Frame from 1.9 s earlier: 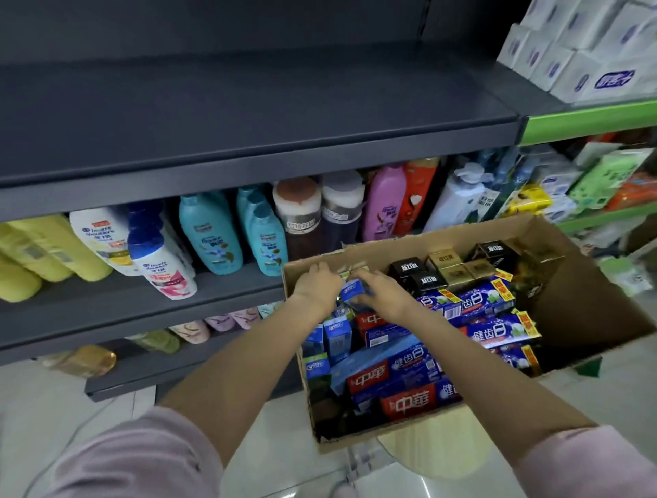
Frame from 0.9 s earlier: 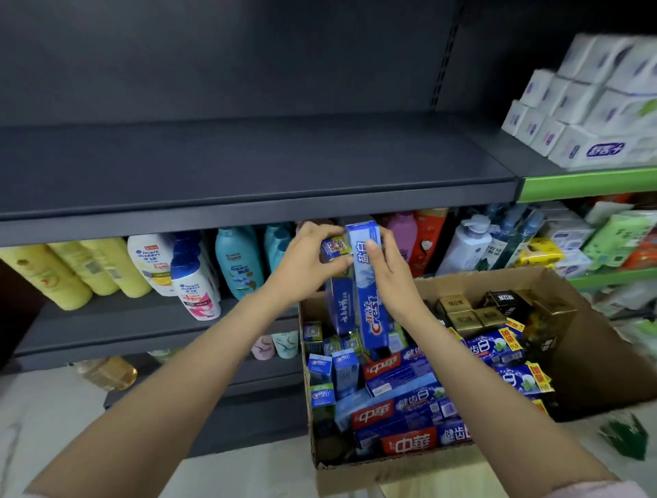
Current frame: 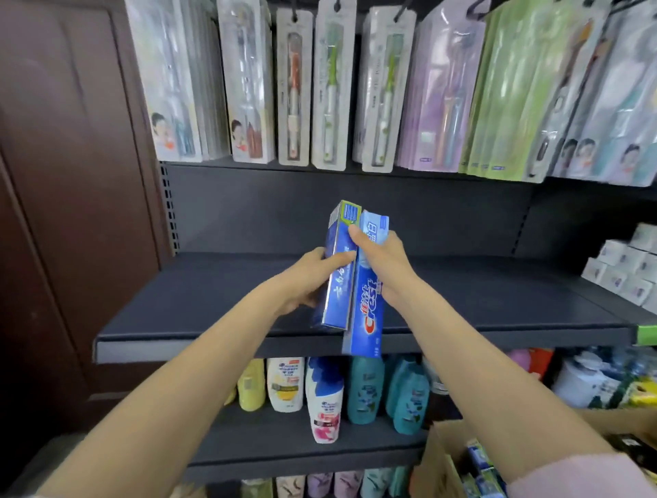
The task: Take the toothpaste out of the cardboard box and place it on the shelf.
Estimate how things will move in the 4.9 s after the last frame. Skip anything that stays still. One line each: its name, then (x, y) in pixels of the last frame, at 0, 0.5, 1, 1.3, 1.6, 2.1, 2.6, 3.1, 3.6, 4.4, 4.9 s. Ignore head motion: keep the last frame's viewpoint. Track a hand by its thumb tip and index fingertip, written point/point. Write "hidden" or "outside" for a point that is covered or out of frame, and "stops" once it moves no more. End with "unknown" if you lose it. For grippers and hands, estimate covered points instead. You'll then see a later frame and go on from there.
light blue Crest toothpaste box: (368, 285) (264, 253) (217, 231) (196, 245) (212, 227) (209, 241) (222, 250) stops
dark blue Yunnan Baiyao toothpaste box: (338, 267) (226, 239) (194, 227) (191, 217) (193, 211) (184, 209) (194, 215) (218, 217) (269, 225) (291, 230) (302, 247)
left hand: (357, 252)/(351, 264) (239, 230)/(223, 236) (199, 230)/(193, 226) (179, 237)/(169, 219) (175, 225)/(166, 200) (169, 220)/(160, 195) (182, 226)/(176, 200) (206, 225)/(203, 195) (256, 208)/(266, 222) (271, 226)/(266, 200) (243, 251)/(256, 237)
right hand: (349, 226)/(356, 235) (270, 222)/(285, 210) (202, 224)/(218, 209) (203, 235)/(223, 194) (212, 219)/(223, 212) (213, 227)/(225, 217) (237, 239)/(243, 231) (232, 199)/(231, 204) (259, 204)/(262, 208) (291, 230)/(293, 212) (303, 241)/(295, 224)

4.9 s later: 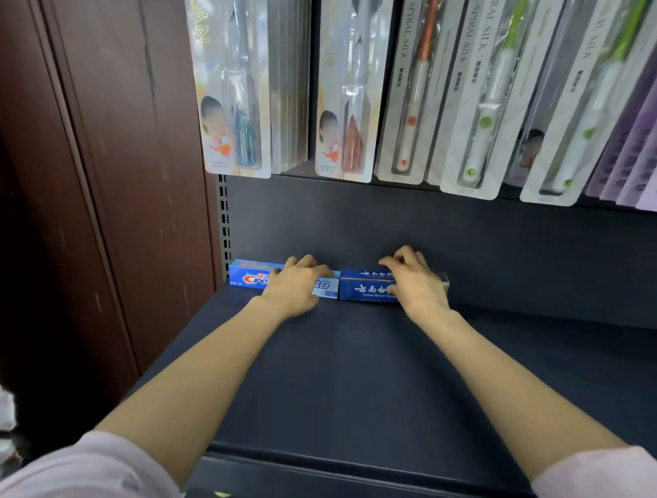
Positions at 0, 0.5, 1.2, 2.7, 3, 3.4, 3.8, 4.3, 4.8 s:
dark blue Yunnan Baiyao toothpaste box: (384, 286) (383, 288) (401, 297) stops
left hand: (312, 292)/(329, 273) (317, 291)/(327, 267) outside outside outside outside outside outside outside
right hand: (393, 285)/(382, 260) (378, 294)/(373, 266) outside outside outside outside outside outside outside

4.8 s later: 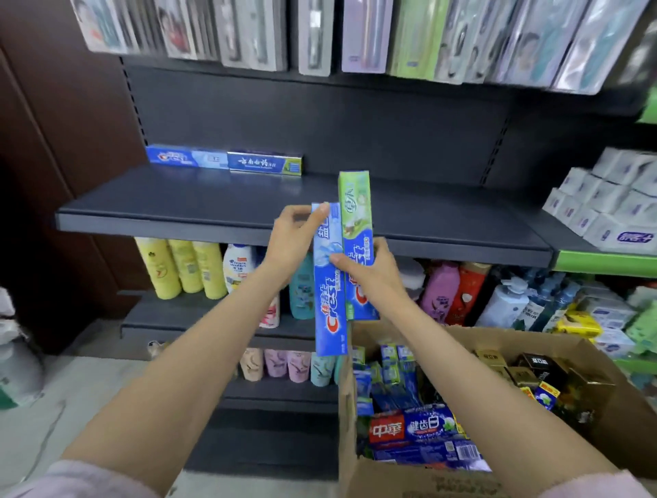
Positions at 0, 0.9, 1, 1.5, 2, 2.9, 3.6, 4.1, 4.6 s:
green and blue Crest toothpaste box: (358, 244) (237, 145) (237, 144) (237, 138) (209, 140) (201, 135) (196, 145) (186, 142) (186, 142)
light blue Crest toothpaste box: (328, 279) (162, 149) (169, 152) (186, 161) stops
left hand: (325, 205)/(318, 214) (159, 151)/(164, 137) (169, 154)/(177, 140) (182, 160)/(192, 150) (171, 138)/(179, 134) (154, 121)/(166, 105) (150, 133)/(165, 121) (214, 157)/(221, 160) (346, 268)/(347, 275)
right hand: (331, 257)/(356, 251) (197, 132)/(212, 142) (199, 131)/(213, 141) (196, 122)/(213, 130) (176, 122)/(187, 133) (193, 123)/(193, 108) (188, 135)/(192, 126) (242, 157)/(240, 161) (375, 283)/(371, 288)

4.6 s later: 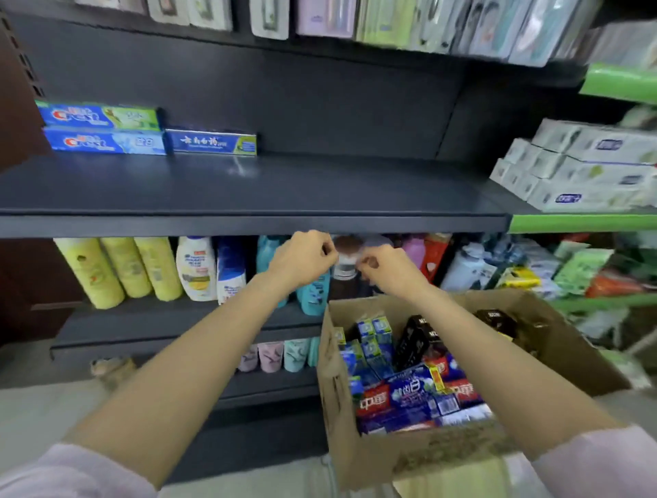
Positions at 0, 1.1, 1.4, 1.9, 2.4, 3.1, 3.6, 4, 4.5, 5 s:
light blue Crest toothpaste box: hidden (344, 368) (344, 368) (350, 361) (362, 331) (290, 274) (105, 181) (59, 114) (96, 97) (108, 99)
dark blue Yunnan Baiyao toothpaste box: (382, 331) (384, 326) (384, 327) (381, 332) (388, 316) (334, 249) (168, 153) (167, 129) (198, 132) (201, 144)
left hand: (333, 253)/(334, 261) (353, 341)/(374, 331) (375, 354)/(361, 346) (360, 360)/(351, 347) (369, 287)/(352, 286) (346, 209)/(321, 213) (183, 118)/(159, 125) (163, 133)/(139, 101) (160, 102)/(147, 82) (160, 105)/(147, 86)
right hand: (362, 266)/(357, 272) (378, 335)/(387, 322) (379, 337)/(386, 320) (384, 341)/(382, 324) (382, 305)/(381, 283) (357, 185)/(341, 189) (190, 110)/(189, 112) (198, 103)/(224, 102) (213, 132)/(212, 114) (214, 146)/(209, 126)

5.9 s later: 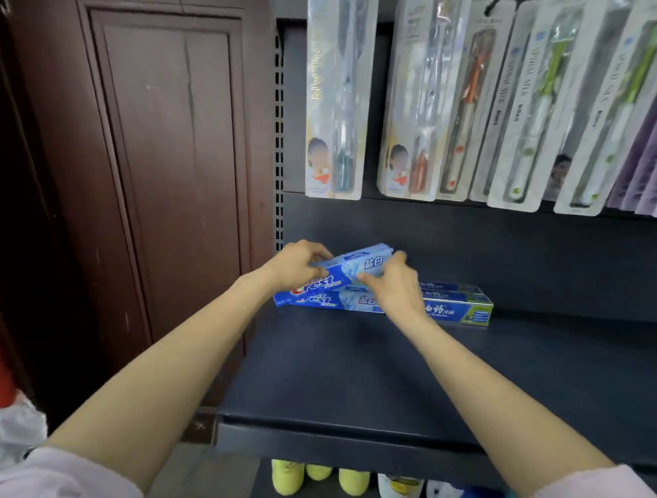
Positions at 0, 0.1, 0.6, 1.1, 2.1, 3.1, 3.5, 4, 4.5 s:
light blue Crest toothpaste box: (335, 274) (340, 275) (331, 303) (333, 306) (310, 300) stops
dark blue Yunnan Baiyao toothpaste box: hidden hidden hidden hidden outside outside outside outside (627, 480)
left hand: (325, 272)/(329, 259) (313, 269)/(321, 257) (288, 297)/(304, 279) (299, 296)/(307, 277) outside outside outside outside (604, 331)/(569, 353)
right hand: (357, 275)/(378, 277) (359, 274)/(381, 246) (360, 303)/(357, 279) (354, 310)/(354, 283) outside outside outside outside (625, 301)/(606, 324)

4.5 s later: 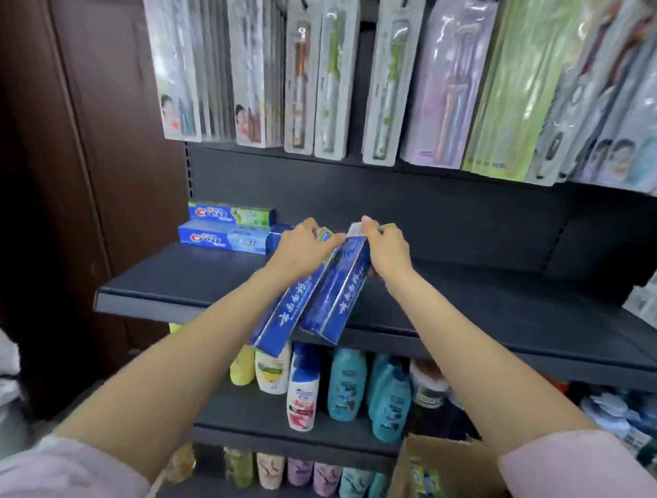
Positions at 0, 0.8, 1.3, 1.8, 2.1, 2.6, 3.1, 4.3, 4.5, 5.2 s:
dark blue Yunnan Baiyao toothpaste box: (340, 285) (297, 192) (313, 200) (315, 203) (297, 209) stops
dark blue Yunnan Baiyao toothpaste box: (296, 295) (244, 231) (268, 218) (265, 224) (265, 223) (289, 206) (302, 205) (298, 217) (295, 215) (315, 223)
left hand: (344, 231)/(317, 243) (287, 184)/(277, 192) (296, 213)/(289, 186) (300, 201)/(292, 182) (303, 198)/(292, 183) (295, 169)/(288, 174) (286, 188)/(278, 178) (292, 221)/(300, 203) (292, 216)/(298, 200) (419, 313)/(418, 318)
right hand: (367, 215)/(369, 236) (318, 204)/(337, 191) (342, 185)/(349, 194) (339, 189)/(348, 197) (332, 213)/(342, 196) (295, 198)/(287, 214) (306, 201)/(302, 198) (317, 225)/(321, 207) (317, 225)/(321, 205) (434, 315)/(425, 317)

